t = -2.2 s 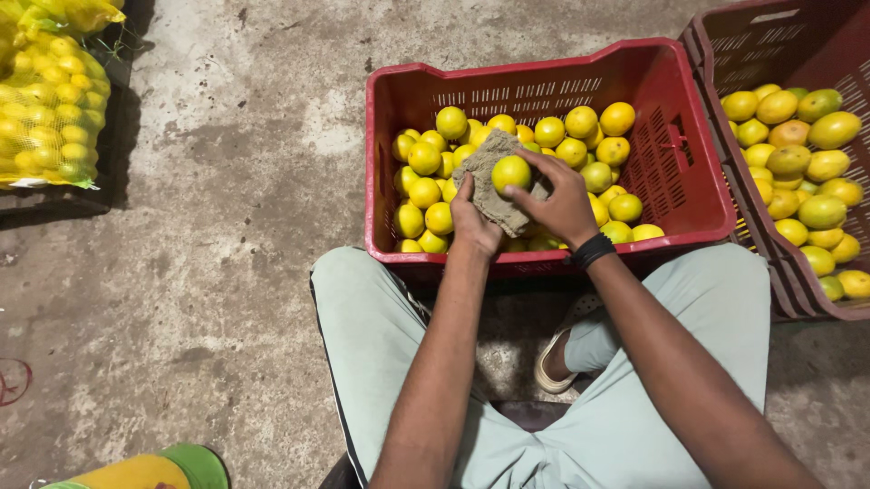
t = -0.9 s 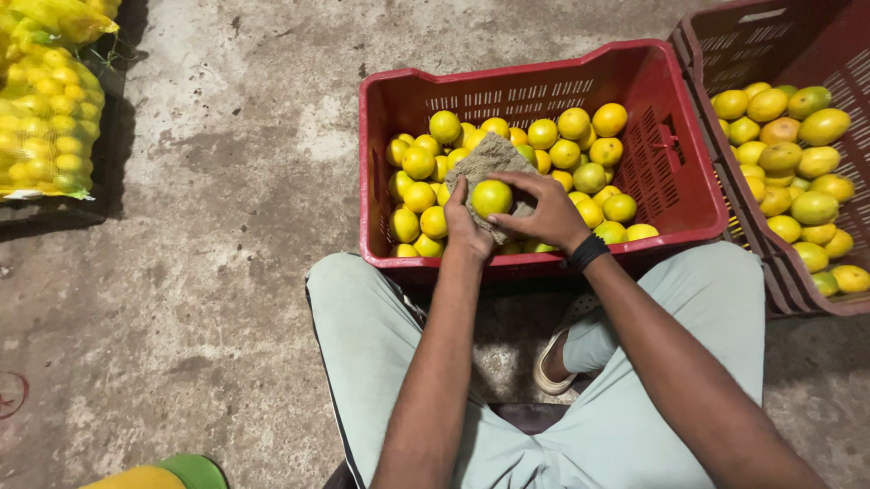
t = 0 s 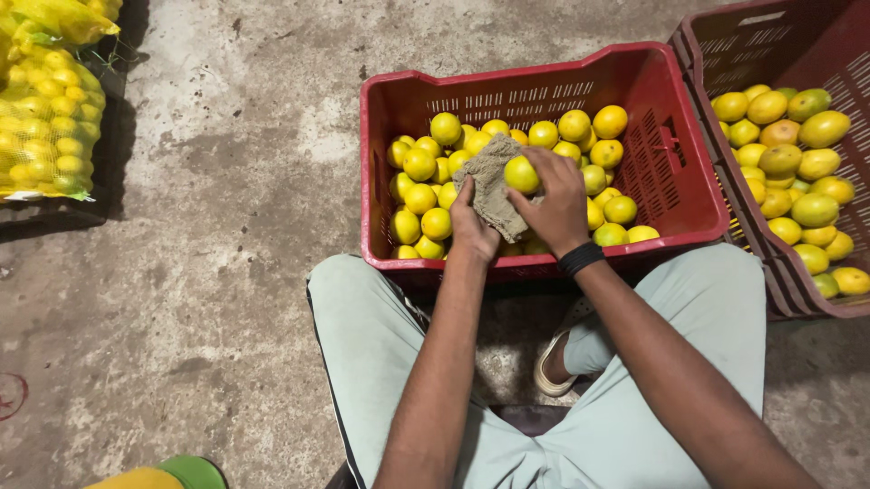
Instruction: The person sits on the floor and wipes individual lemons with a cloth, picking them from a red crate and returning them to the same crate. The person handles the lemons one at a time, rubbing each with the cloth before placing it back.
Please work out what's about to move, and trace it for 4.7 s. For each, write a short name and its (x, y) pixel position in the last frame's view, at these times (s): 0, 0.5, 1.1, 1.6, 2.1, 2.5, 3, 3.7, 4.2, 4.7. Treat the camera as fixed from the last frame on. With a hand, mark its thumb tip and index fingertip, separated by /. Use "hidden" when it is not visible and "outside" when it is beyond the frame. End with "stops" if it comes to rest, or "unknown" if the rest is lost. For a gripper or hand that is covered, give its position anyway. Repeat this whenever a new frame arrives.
large greenish-yellow lemon: (522, 174) (524, 168) (512, 169) (515, 168) (515, 168) (513, 174) (512, 176) (500, 194) (516, 179) (495, 199)
right hand: (503, 197)/(517, 154) (507, 192)/(522, 149) (509, 185)/(523, 156) (508, 198)/(511, 154) (505, 196)/(522, 157) (499, 203)/(509, 154) (500, 203)/(507, 158) (495, 210)/(496, 170) (498, 203)/(512, 160) (493, 223)/(492, 176)

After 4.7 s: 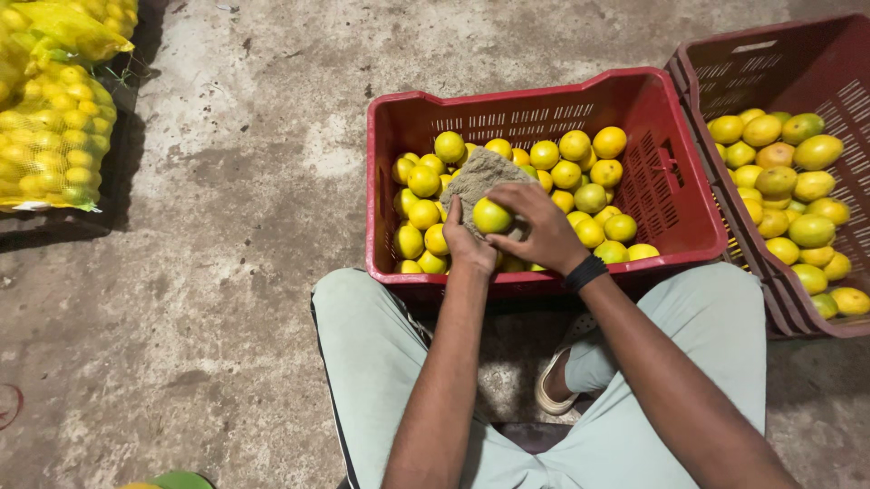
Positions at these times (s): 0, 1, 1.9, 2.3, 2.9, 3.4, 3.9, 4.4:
large greenish-yellow lemon: (492, 215) (496, 210) (509, 203) (574, 167) (493, 213) (506, 203) (517, 189) (503, 201)
right hand: (491, 238)/(490, 193) (492, 230)/(496, 186) (498, 222)/(507, 179) (554, 181)/(585, 147) (491, 228)/(494, 189) (507, 208)/(508, 181) (505, 205)/(518, 175) (490, 223)/(495, 180)

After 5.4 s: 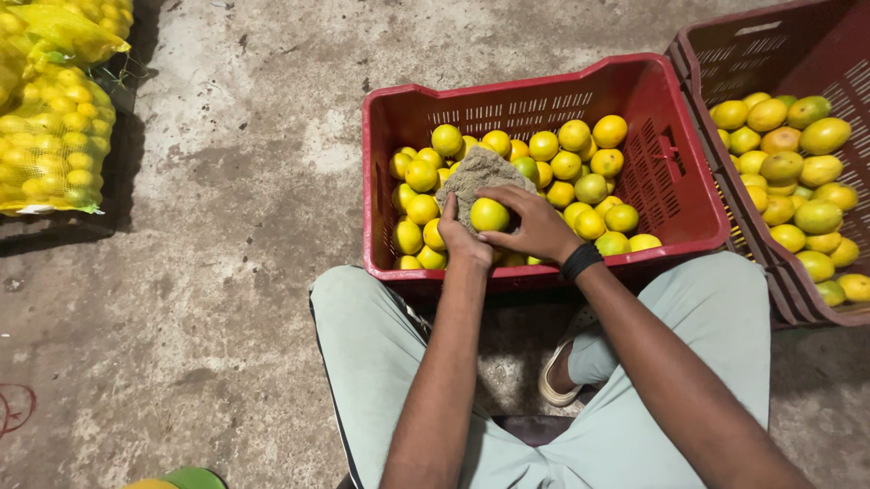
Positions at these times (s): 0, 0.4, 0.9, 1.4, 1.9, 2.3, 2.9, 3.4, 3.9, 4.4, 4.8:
large greenish-yellow lemon: (489, 215) (486, 213) (693, 118) (808, 189) stops
small orange-yellow lemon: hidden hidden hidden hidden (573, 173) (511, 200) (502, 218) (495, 210) (493, 210) (501, 206) (508, 185)
left hand: (452, 195)/(475, 188) (451, 195)/(477, 185) (448, 196)/(469, 178) (447, 203)/(468, 184) (445, 201)/(465, 181) (466, 192)/(489, 178) stops
right hand: (484, 231)/(482, 186) (485, 231)/(483, 185) (711, 132)/(648, 111) (548, 219)/(560, 203) (551, 186)/(574, 157) (506, 228)/(498, 187) (504, 238)/(507, 197) (498, 229)/(502, 189) (494, 228)/(497, 187) (496, 225)/(501, 188) (501, 209)/(513, 167)

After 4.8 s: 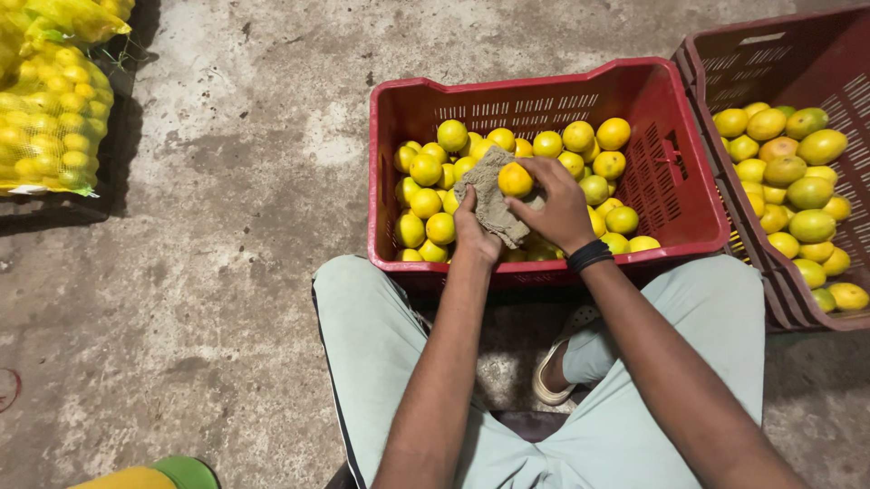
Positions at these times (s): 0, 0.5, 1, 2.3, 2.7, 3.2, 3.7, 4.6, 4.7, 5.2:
small orange-yellow lemon: (515, 179) (504, 180) (502, 211) (501, 207) (512, 190) (503, 197) (499, 210) (499, 210) (503, 212) (505, 202)
right hand: (507, 202)/(522, 161) (505, 203)/(514, 163) (504, 220)/(500, 189) (499, 223)/(498, 190) (502, 212)/(506, 173) (500, 216)/(499, 180) (497, 226)/(492, 191) (503, 223)/(498, 191) (500, 227)/(494, 194) (502, 215)/(504, 186)

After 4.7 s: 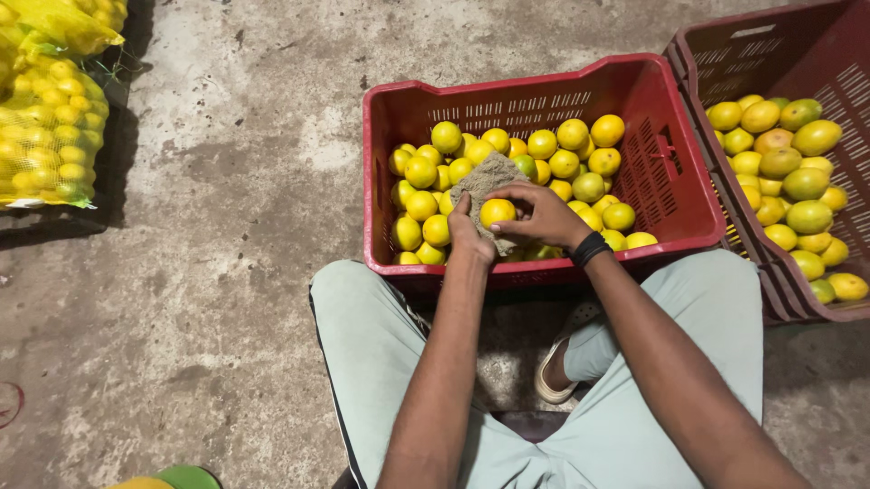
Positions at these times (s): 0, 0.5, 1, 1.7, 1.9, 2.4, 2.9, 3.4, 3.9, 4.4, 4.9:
small orange-yellow lemon: (498, 215) (499, 205) (497, 199) (495, 210) (499, 202) (512, 192) (502, 202) (492, 214) (490, 213) (503, 198) (495, 203)
right hand: (495, 229)/(489, 197) (497, 217)/(499, 188) (495, 216)/(500, 180) (495, 225)/(491, 187) (494, 223)/(494, 188) (501, 213)/(508, 175) (497, 217)/(501, 179) (494, 230)/(487, 192) (490, 230)/(481, 193) (493, 219)/(493, 184) (494, 218)/(494, 184)

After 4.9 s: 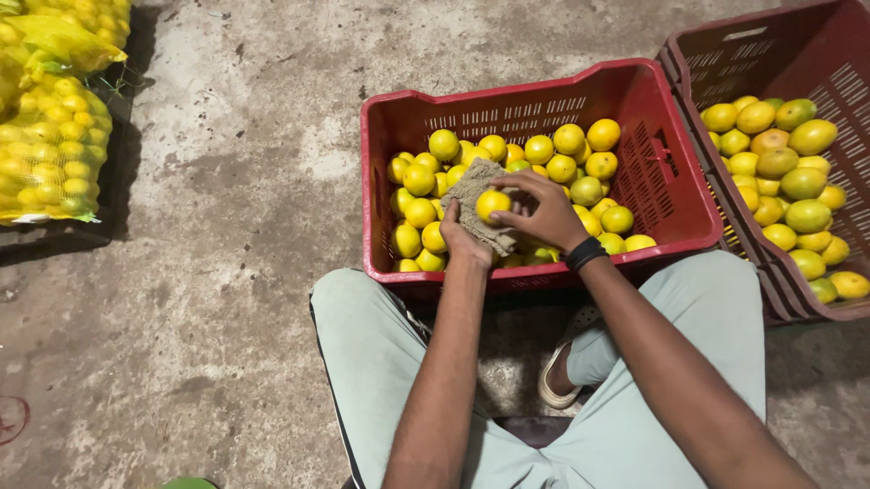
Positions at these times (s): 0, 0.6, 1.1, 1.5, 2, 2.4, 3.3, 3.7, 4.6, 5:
right hand: (492, 222)/(492, 188) (487, 229)/(484, 196) (490, 221)/(492, 188) (497, 224)/(495, 189) (493, 221)/(492, 185) (495, 220)/(491, 183) (493, 218)/(494, 182) (494, 228)/(491, 189) (489, 239)/(478, 203) (488, 230)/(481, 198)

